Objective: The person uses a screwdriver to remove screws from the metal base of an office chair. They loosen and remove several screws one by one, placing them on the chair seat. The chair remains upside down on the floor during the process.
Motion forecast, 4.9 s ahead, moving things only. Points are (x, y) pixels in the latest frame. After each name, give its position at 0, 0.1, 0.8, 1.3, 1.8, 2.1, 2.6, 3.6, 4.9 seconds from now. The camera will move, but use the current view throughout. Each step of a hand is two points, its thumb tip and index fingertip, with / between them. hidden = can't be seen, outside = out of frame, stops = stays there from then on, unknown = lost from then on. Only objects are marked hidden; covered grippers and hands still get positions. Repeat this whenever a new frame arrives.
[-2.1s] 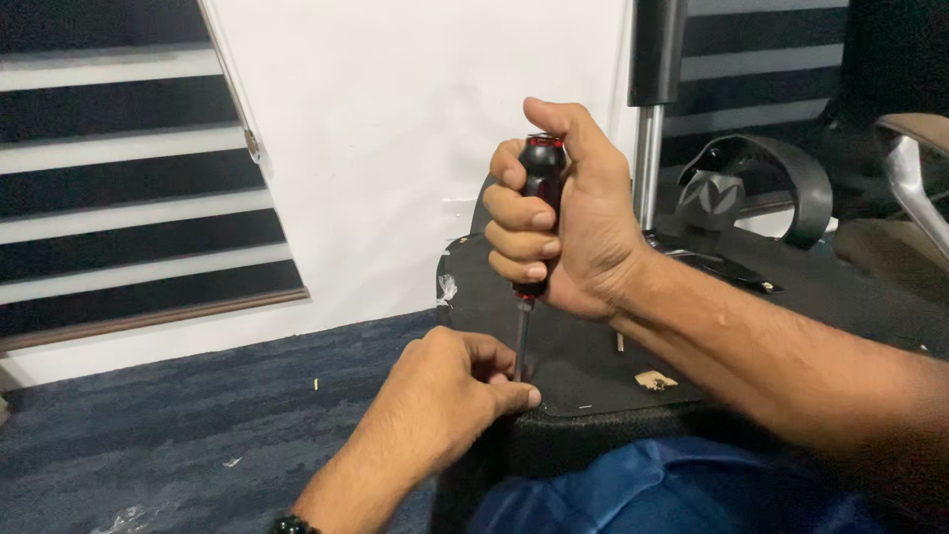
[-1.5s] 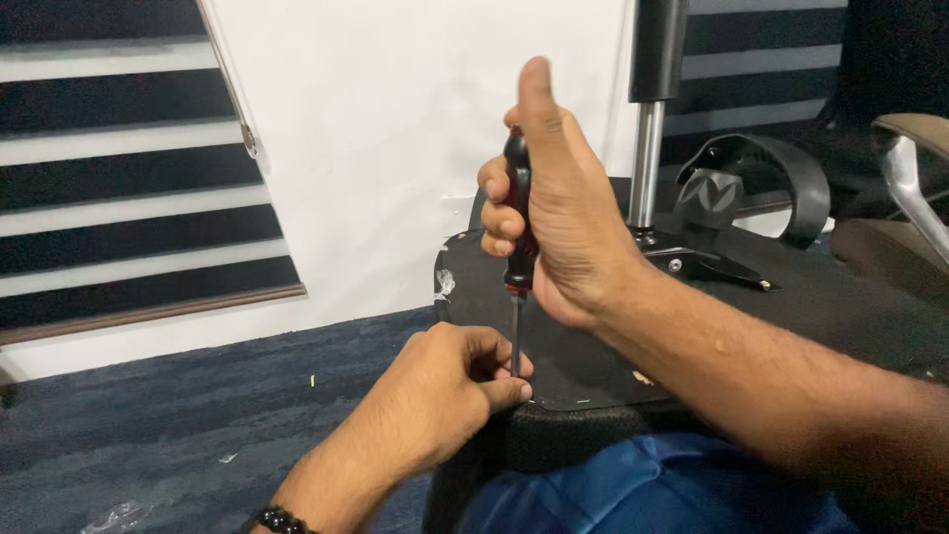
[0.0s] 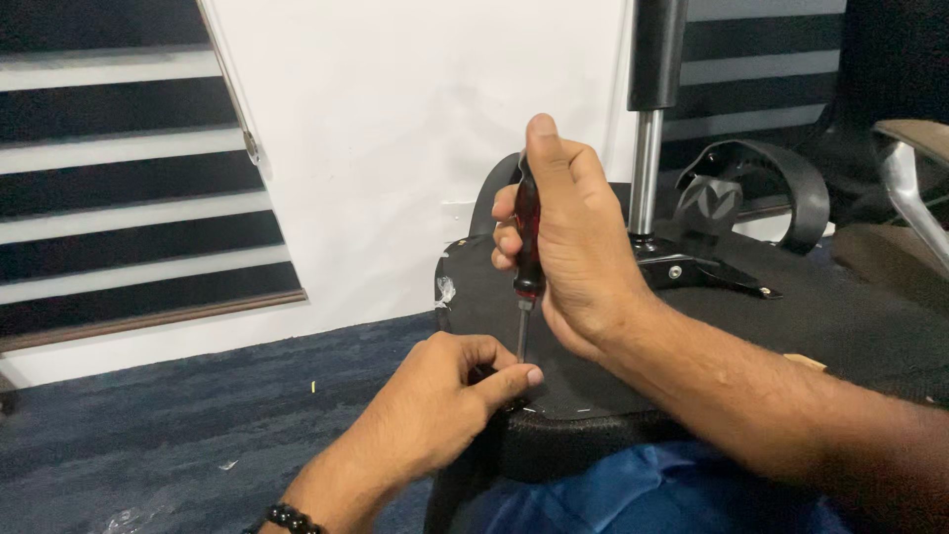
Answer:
red and black screwdriver: (529, 252) (527, 248) (517, 247) (528, 244) (530, 246) (531, 245) (509, 247) (512, 249) (504, 253)
left hand: (534, 377)/(509, 404) (539, 379)/(506, 403) (528, 365)/(499, 393) (529, 370)/(503, 388) (529, 396)/(508, 390) (521, 401)/(501, 396) (523, 401)/(517, 389) (525, 406)/(516, 393) (530, 397)/(520, 396)
right hand: (545, 127)/(518, 161) (564, 125)/(496, 167) (532, 159)/(502, 187) (549, 150)/(518, 186) (552, 154)/(523, 189) (554, 152)/(524, 187) (544, 147)/(471, 198) (542, 126)/(487, 206) (490, 135)/(481, 192)

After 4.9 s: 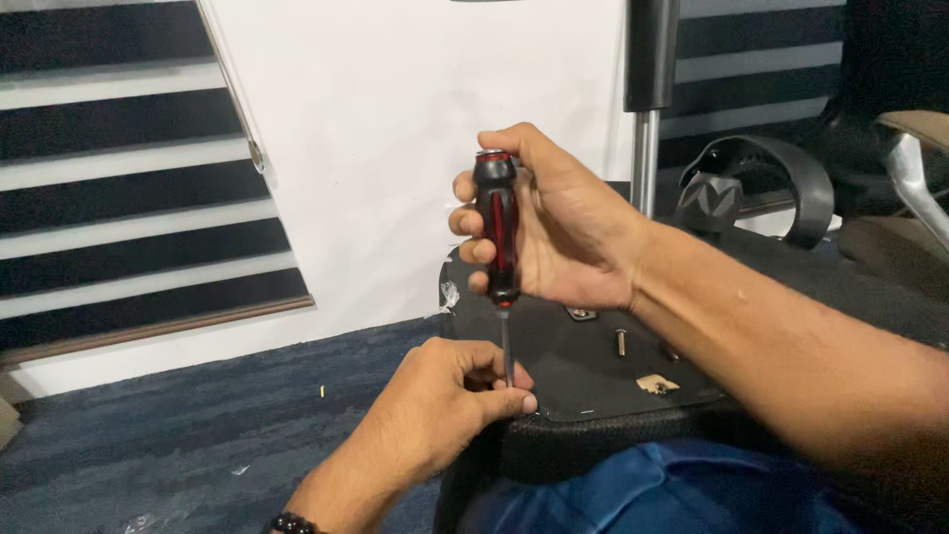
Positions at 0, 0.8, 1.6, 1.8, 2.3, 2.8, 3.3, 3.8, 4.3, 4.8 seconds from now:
red and black screwdriver: (501, 257) (513, 257) (530, 253) (519, 252) (520, 254) (517, 253) (499, 259) (494, 258) stops
left hand: (530, 400)/(521, 398) (534, 405)/(517, 403) (518, 391)/(512, 397) (531, 384)/(515, 397) (512, 385)/(518, 382) (515, 385)/(517, 387) (516, 406)/(520, 393) (515, 417)/(517, 392) (524, 408)/(521, 382) (537, 405)/(520, 387)
right hand: (486, 140)/(477, 197) (505, 109)/(504, 189) (554, 117)/(528, 184) (553, 120)/(497, 191) (528, 142)/(504, 185) (520, 164)/(496, 199) (525, 164)/(468, 208) (515, 174)/(453, 213) (518, 170)/(456, 212) (503, 181)/(447, 224)

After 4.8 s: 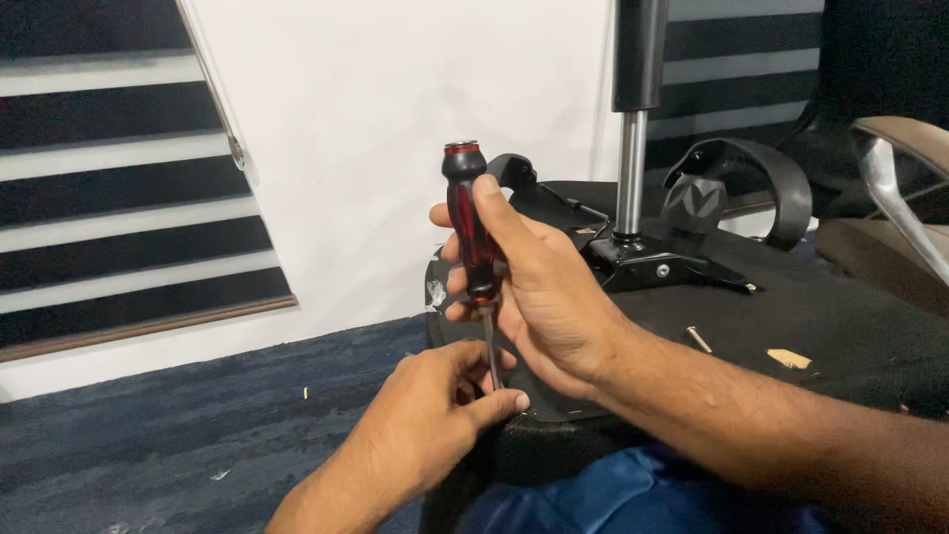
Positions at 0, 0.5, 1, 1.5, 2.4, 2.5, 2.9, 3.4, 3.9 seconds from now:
red and black screwdriver: (477, 255) (487, 252) (513, 250) (503, 255) (499, 250) (501, 253) (497, 254) (486, 252) (489, 251)
left hand: (526, 400)/(509, 383) (508, 405)/(514, 376) (520, 398)/(507, 390) (534, 405)/(511, 394) (510, 403)/(511, 375) (515, 402)/(514, 376) (526, 409)/(509, 399) (501, 411)/(515, 372) (518, 403)/(508, 400)
right hand: (492, 176)/(436, 220) (492, 178)/(474, 222) (503, 177)/(495, 209) (527, 184)/(487, 215) (531, 169)/(480, 229) (509, 177)/(467, 221) (526, 179)/(479, 218) (493, 186)/(474, 220) (492, 189)/(458, 224)

